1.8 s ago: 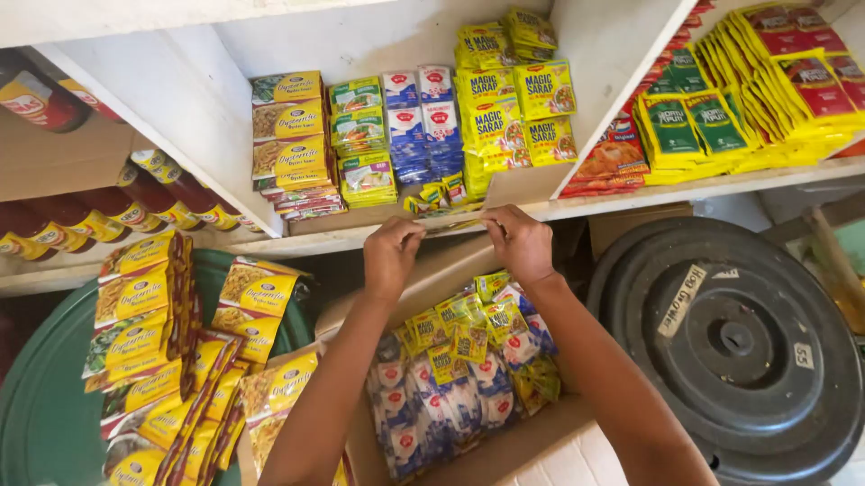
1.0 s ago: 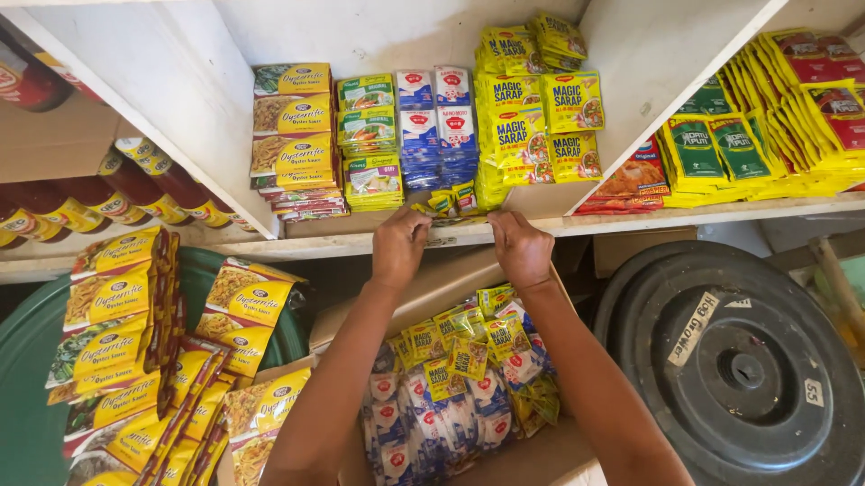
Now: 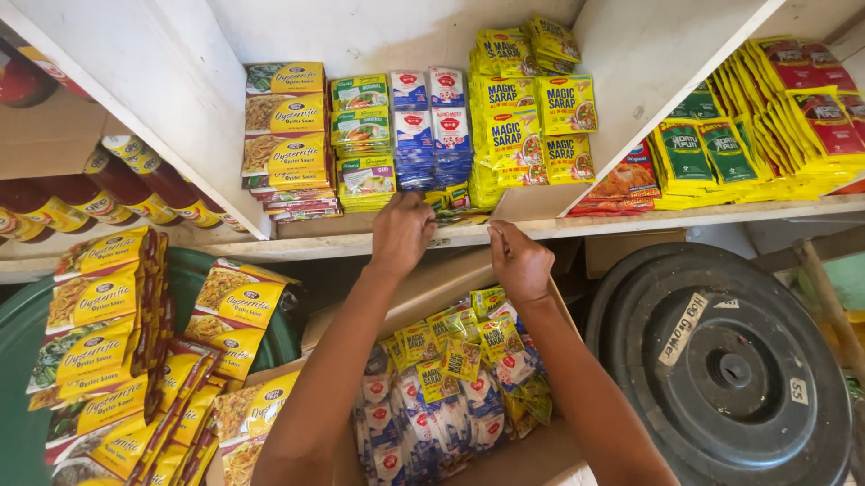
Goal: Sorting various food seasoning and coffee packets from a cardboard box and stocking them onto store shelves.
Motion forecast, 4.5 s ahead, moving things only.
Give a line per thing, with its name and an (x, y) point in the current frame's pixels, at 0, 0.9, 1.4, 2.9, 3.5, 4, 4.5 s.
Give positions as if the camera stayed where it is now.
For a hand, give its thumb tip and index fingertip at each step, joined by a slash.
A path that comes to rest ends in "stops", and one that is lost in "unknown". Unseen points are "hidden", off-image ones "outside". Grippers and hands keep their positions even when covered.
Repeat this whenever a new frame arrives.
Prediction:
strip of Knorr broth cube packets: (461, 220) (464, 218) (449, 217) (434, 214) (445, 216) stops
left hand: (430, 222)/(430, 220) (437, 217)/(442, 216) (419, 222)/(423, 204) (402, 199)/(407, 198) (401, 197)/(404, 195) (409, 170)/(419, 169) (416, 184)/(433, 176)
right hand: (490, 229)/(494, 223) (495, 234)/(499, 228) (469, 222)/(471, 199) (463, 209)/(457, 198) (448, 271)/(449, 245) (450, 279)/(451, 258) (449, 295)/(444, 281)

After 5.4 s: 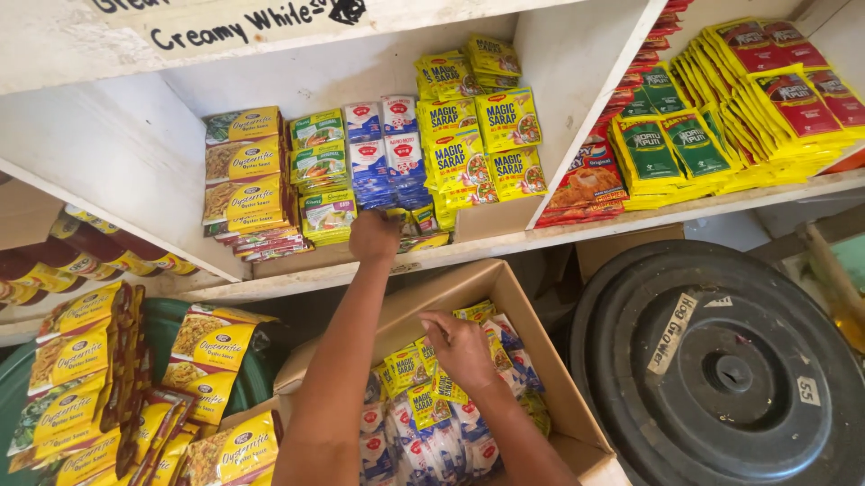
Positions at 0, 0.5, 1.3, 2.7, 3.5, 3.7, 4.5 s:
left hand: (397, 217)/(387, 222) (398, 214)/(391, 220) (428, 225)/(394, 225) (394, 210)/(390, 213) (390, 220)/(387, 223) (387, 215)/(385, 220) (353, 345)/(355, 328)

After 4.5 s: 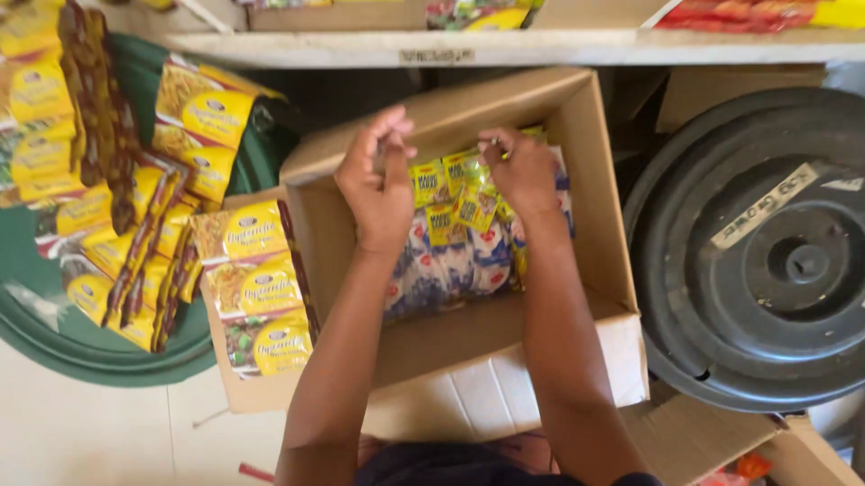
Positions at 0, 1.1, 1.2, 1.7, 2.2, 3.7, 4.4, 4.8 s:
pair of Knorr broth cube packets: hidden hidden hidden hidden (414, 166) (382, 345) (414, 291) (425, 248)
bunch of yellow Magic Sarap sachets: (459, 193) (462, 158) (473, 156) (475, 191) (457, 192) (486, 181) stops
left hand: (390, 136)/(397, 113) (487, 210)/(489, 196) (499, 222)/(501, 214) (399, 166)/(387, 164) (426, 166)/(407, 161) (380, 335)/(393, 319) (407, 297)/(405, 279) (412, 256)/(409, 238)
right hand: (484, 141)/(482, 133) (463, 166)/(457, 148) (449, 182)/(432, 168) (468, 202)/(473, 199) (446, 181)/(451, 167) (408, 375)/(396, 385) (430, 311)/(426, 301) (443, 269)/(438, 266)

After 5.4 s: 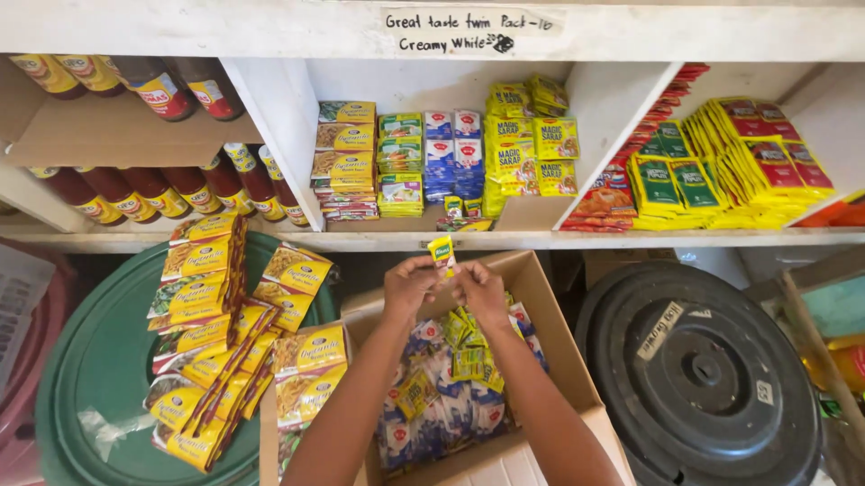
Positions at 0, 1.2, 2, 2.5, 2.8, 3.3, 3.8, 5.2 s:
pair of Knorr broth cube packets: (442, 255) (446, 222) (444, 222) (445, 222) (446, 222) (447, 221) (446, 220) (425, 219)
left hand: (443, 269)/(437, 262) (429, 222)/(428, 230) (427, 235)/(435, 225) (432, 240)/(433, 231) (431, 238)/(434, 230) (431, 241)/(435, 233) (431, 241)/(431, 227) (423, 241)/(426, 233)
right hand: (457, 267)/(452, 274) (457, 229)/(453, 213) (463, 229)/(451, 212) (465, 230)/(451, 213) (467, 228)/(451, 212) (465, 222)/(454, 208) (466, 221)/(455, 208) (439, 208)/(438, 211)

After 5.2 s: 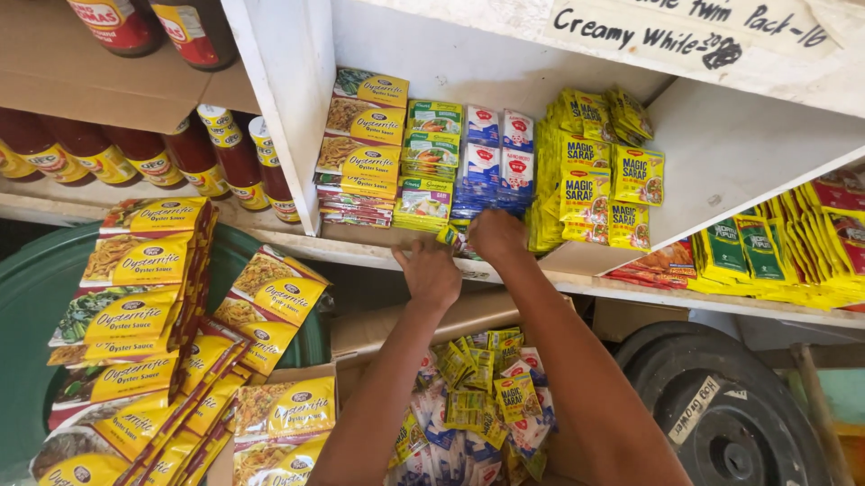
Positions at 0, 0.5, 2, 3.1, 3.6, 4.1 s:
pair of Knorr broth cube packets: (453, 239) (454, 239) (474, 255) (472, 256) (460, 250) (460, 250)
left hand: (448, 267)/(450, 255) (447, 264)/(447, 257) (467, 265)/(475, 237) (465, 256)/(472, 239) (451, 257)/(456, 243) (458, 242)/(459, 241)
right hand: (473, 230)/(470, 232) (470, 231)/(478, 227) (464, 377)/(467, 384) (474, 386)/(474, 384) stops

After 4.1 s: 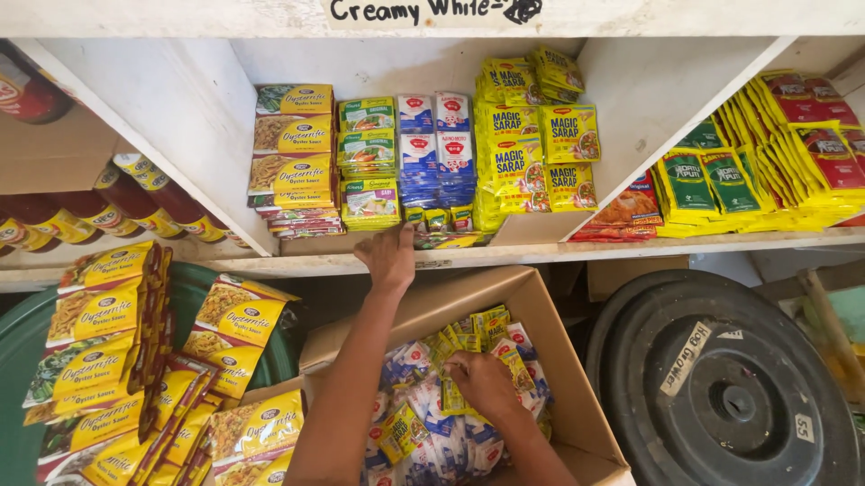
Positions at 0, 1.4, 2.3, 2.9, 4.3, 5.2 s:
left hand: (405, 228)/(410, 226) (393, 227)/(411, 218) (361, 282)/(358, 283) outside outside outside
right hand: (449, 369)/(448, 366) (436, 346)/(434, 331) (427, 350)/(424, 340) outside outside unknown

